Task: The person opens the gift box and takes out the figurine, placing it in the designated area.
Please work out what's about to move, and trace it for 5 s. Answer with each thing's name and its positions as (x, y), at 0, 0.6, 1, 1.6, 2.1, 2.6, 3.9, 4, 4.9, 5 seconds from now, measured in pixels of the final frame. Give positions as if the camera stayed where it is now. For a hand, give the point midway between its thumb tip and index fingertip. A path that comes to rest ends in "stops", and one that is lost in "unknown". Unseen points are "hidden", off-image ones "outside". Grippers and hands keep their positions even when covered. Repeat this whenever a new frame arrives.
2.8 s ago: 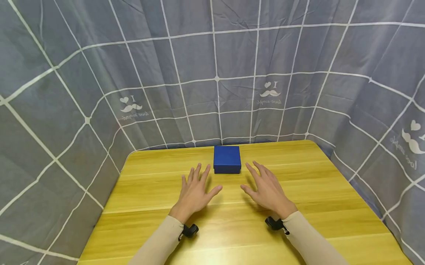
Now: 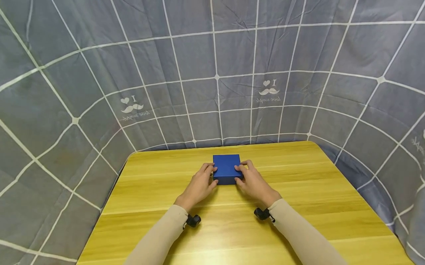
blue gift box lid: (227, 166) (227, 171) (227, 174) (227, 177) (228, 180) (229, 184) (230, 189) stops
blue gift box base: (227, 181) (227, 188) (226, 190) (227, 194) (227, 197) (229, 201) (230, 207) stops
left hand: (216, 174) (215, 181) (214, 182) (215, 186) (215, 189) (215, 193) (215, 202) (215, 202) (215, 194) (215, 193)
right hand: (233, 172) (233, 178) (233, 181) (234, 185) (235, 189) (236, 192) (237, 201) (237, 201) (236, 195) (237, 193)

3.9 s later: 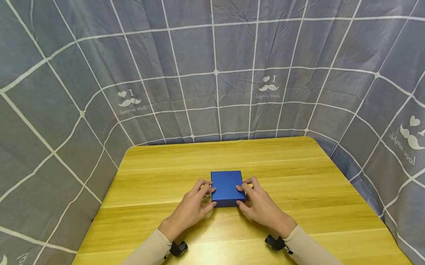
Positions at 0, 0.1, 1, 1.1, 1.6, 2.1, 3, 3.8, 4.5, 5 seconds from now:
blue gift box lid: (228, 185) (228, 185) (228, 185) (228, 185) (228, 185) (228, 185) (228, 185) (228, 184) (227, 181) (224, 177)
left hand: (214, 198) (213, 199) (213, 190) (214, 189) (216, 188) (217, 188) (217, 188) (217, 186) (215, 183) (212, 180)
right hand: (235, 197) (235, 198) (234, 191) (235, 190) (234, 187) (234, 187) (233, 186) (234, 184) (233, 181) (231, 176)

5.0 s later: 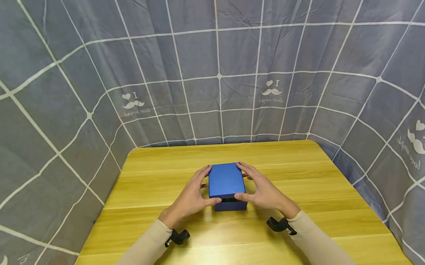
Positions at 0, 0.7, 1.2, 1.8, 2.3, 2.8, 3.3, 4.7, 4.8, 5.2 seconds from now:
blue gift box lid: (226, 180) (218, 175) (210, 170) (200, 168) (195, 170) (192, 171) (187, 173) (176, 176) stops
left hand: (214, 183) (206, 172) (197, 165) (186, 163) (180, 163) (176, 167) (172, 174) (159, 181) (159, 182) (160, 186)
right hand: (233, 179) (228, 172) (222, 168) (211, 168) (206, 169) (203, 171) (198, 178) (183, 184) (183, 186) (182, 189)

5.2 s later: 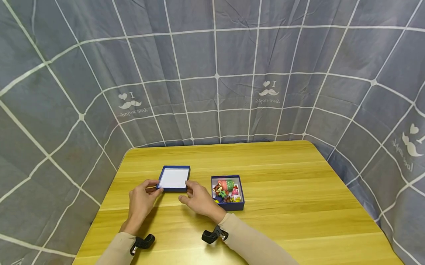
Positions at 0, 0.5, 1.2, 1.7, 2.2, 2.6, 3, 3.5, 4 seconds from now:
left hand: (157, 186) (159, 189) (160, 186) (167, 183) (180, 183) (189, 185) (197, 186) (208, 189) (215, 192)
right hand: (180, 190) (180, 192) (179, 190) (184, 187) (192, 183) (199, 182) (206, 180) (214, 180) (220, 181)

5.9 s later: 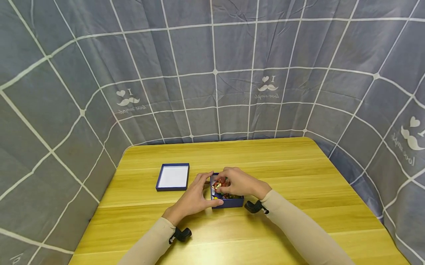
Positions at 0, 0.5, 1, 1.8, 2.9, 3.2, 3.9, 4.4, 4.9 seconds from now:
small brown and green figurine: (218, 186) (219, 186) (220, 186) (220, 182) (224, 172) (228, 167) (236, 162) (241, 160) (245, 160)
right hand: (213, 187) (214, 189) (215, 188) (216, 182) (221, 171) (224, 168) (233, 163) (238, 160) (242, 161)

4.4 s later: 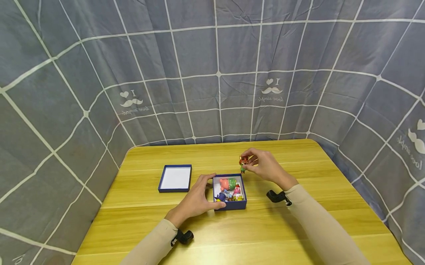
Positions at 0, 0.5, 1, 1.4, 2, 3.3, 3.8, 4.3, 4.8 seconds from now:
small brown and green figurine: (244, 163) (248, 163) (251, 165) (251, 167) stops
right hand: (240, 163) (245, 163) (247, 165) stops

